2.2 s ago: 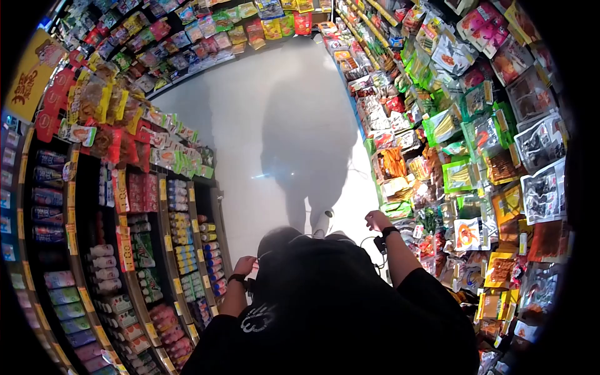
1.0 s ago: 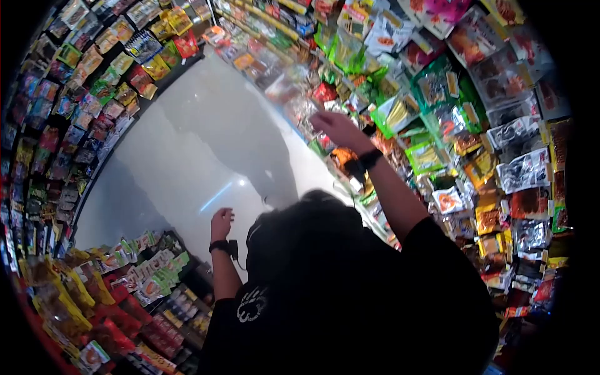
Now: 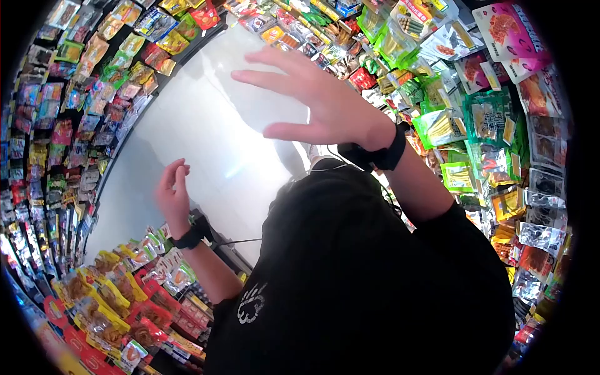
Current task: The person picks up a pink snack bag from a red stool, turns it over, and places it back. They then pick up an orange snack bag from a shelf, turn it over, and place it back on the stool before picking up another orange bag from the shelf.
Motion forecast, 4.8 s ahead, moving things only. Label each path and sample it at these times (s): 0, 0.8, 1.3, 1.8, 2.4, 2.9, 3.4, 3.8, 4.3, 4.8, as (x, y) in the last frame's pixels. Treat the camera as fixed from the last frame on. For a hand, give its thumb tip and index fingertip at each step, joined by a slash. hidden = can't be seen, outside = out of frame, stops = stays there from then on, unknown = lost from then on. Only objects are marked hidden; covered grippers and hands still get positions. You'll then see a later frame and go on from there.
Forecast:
pink snack bag: (511, 37) (511, 37) (515, 39) (503, 27) (504, 88) (401, 277) (355, 331) (382, 348) (397, 344) (392, 366)
left hand: (180, 166)/(183, 159) (384, 22)/(383, 22) (395, 25)/(396, 26) (405, 0)/(411, 6) (443, 59)/(450, 67) (434, 231)/(442, 240) (398, 302)/(400, 314) (387, 316)/(386, 311) (406, 330)/(400, 323) (399, 358)/(396, 354)
right hand: (270, 121)/(252, 78) (511, 62)/(525, 67) (497, 56)/(498, 55) (500, 57)/(502, 50) (480, 137)/(480, 138) (414, 303)/(424, 303) (361, 340)/(369, 345) (356, 347)/(358, 344) (377, 350)/(377, 343) (373, 366)/(374, 362)

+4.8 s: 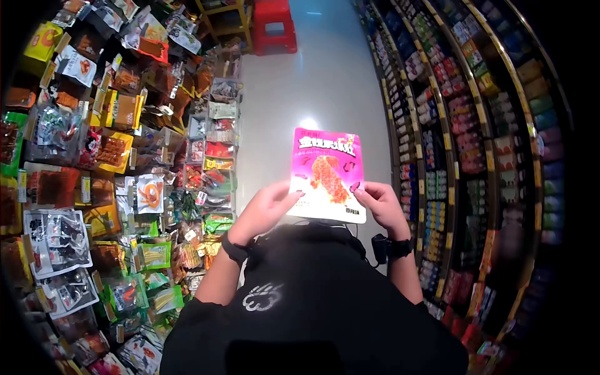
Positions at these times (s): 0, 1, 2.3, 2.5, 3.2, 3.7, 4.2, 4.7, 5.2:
pink snack bag: (327, 174) (328, 11) outside outside outside outside outside stops
left hand: (301, 194)/(304, 188) (308, 43)/(306, 46) outside outside outside outside outside outside outside/(272, 0)
right hand: (358, 187)/(351, 189) (359, 30)/(355, 29) outside outside outside outside outside outside outside

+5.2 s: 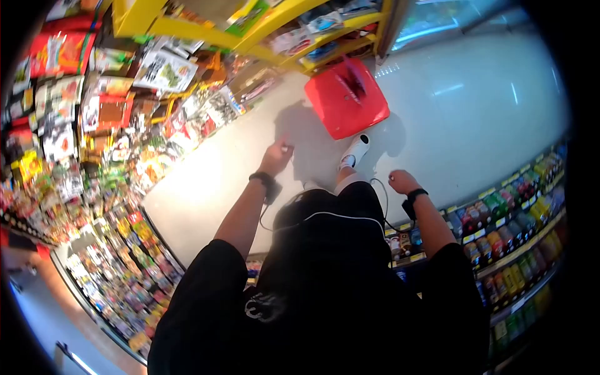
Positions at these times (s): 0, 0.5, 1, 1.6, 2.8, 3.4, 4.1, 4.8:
left hand: (292, 146)/(289, 133) (284, 233)/(287, 232) (310, 267)/(315, 266) (302, 270)/(306, 267) (251, 257)/(255, 259) (222, 258)/(225, 258) (182, 247)/(186, 245) (181, 246)/(183, 246)
right hand: (388, 177)/(390, 176) (376, 180)/(378, 178) (327, 218)/(328, 211) (292, 220)/(296, 215) (204, 211)/(207, 208) (176, 214)/(179, 211) (143, 205)/(145, 202) (157, 201)/(159, 198)

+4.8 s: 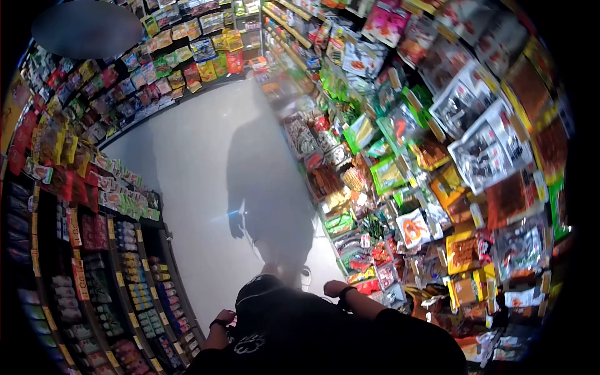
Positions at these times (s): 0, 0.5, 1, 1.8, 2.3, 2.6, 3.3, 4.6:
pink snack bag: (385, 23) (385, 23) (385, 23) (385, 23) (385, 23) (388, 23) (366, 16) (289, 74)
left hand: (234, 311)/(238, 316) (218, 248)/(221, 252) (213, 215)/(216, 219) (264, 111)/(265, 114) (323, 50)/(327, 51) (332, 30)/(340, 30) (334, 24)/(342, 26) (292, 69)/(296, 80)
right hand: (325, 290)/(327, 290) (300, 218)/(301, 218) (328, 146)/(328, 145) (374, 53)/(376, 48) (380, 40)/(386, 39) (376, 36)/(380, 37) (361, 35)/(363, 38) (279, 98)/(282, 102)

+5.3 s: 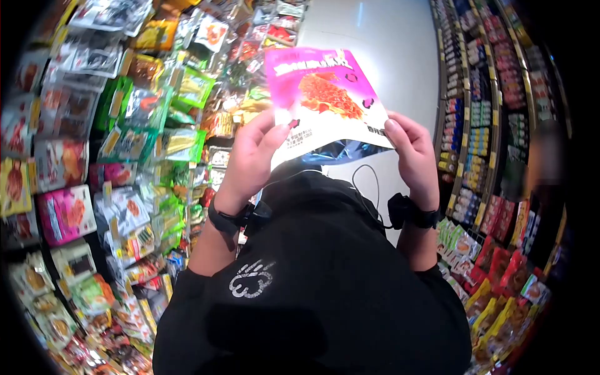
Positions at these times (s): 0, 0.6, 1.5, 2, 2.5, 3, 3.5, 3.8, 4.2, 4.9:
pink snack bag: (323, 101) outside outside outside outside outside outside outside outside outside
left hand: (284, 123)/(297, 116) (291, 14)/(296, 2) outside outside outside outside outside outside outside outside
right hand: (386, 121)/(374, 108) (349, 16)/outside outside outside outside outside outside outside outside outside

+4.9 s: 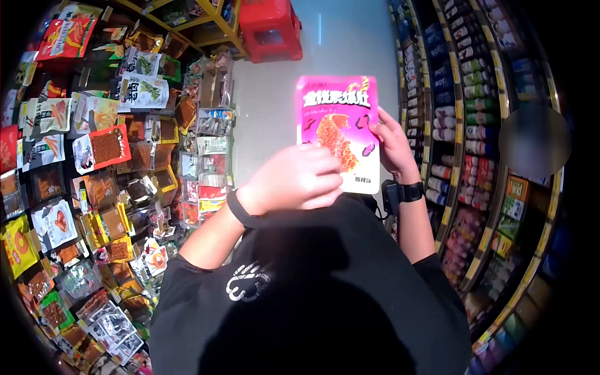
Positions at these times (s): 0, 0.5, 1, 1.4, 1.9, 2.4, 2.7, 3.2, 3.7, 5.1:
pink snack bag: (337, 133) (304, 73) (304, 13) outside outside outside outside outside stops
left hand: (331, 175)/(329, 170) (251, 56)/(254, 53) outside outside outside outside outside outside (241, 59)/(241, 64) (368, 127)/(368, 130)
right hand: (370, 118)/(360, 103) (333, 48)/(320, 32) outside outside outside outside outside outside outside (332, 36)/(332, 36)

